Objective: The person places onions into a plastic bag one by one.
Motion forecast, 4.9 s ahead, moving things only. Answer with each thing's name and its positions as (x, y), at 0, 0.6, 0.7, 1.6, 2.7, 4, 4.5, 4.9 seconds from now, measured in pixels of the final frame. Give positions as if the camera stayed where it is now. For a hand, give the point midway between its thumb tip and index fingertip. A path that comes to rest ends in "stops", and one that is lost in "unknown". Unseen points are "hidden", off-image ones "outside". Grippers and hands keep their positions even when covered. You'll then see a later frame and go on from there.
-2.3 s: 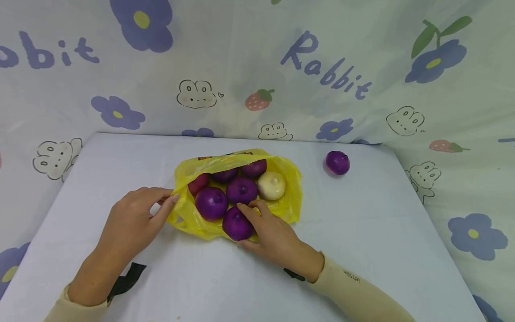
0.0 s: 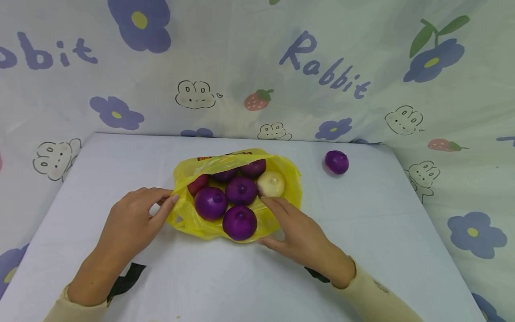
right hand: (252, 223) (266, 220) (269, 218) (289, 211) (317, 184) (334, 166) (334, 163) (335, 161)

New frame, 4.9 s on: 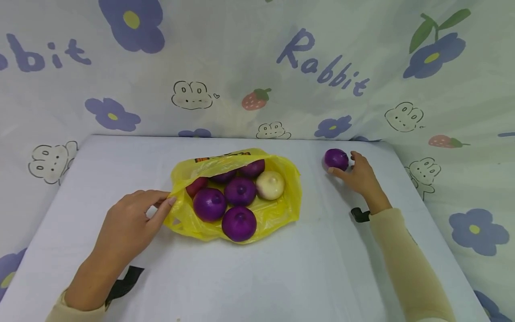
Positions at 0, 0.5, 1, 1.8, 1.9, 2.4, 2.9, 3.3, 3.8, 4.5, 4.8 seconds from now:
purple onion: (336, 161) (337, 160) (337, 160) (337, 161) (337, 161) (339, 165) (335, 167) (329, 170) (320, 179) (296, 190) (285, 197)
right hand: (335, 160) (334, 161) (333, 163) (332, 164) (332, 163) (334, 167) (332, 170) (325, 175) (316, 184) (290, 195) (280, 201)

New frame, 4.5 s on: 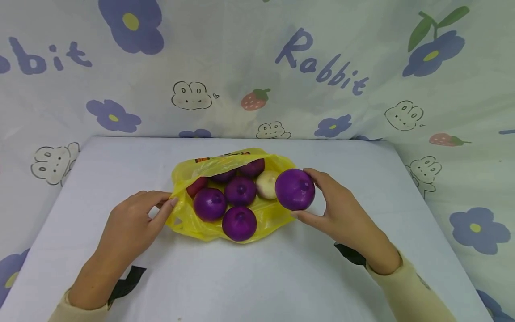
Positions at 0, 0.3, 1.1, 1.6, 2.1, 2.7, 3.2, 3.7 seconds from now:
purple onion: (295, 190) (284, 196) (271, 203) (267, 210) stops
right hand: (289, 194) (279, 200) (265, 206) (259, 214) (260, 216) (261, 215) (261, 215) (268, 209)

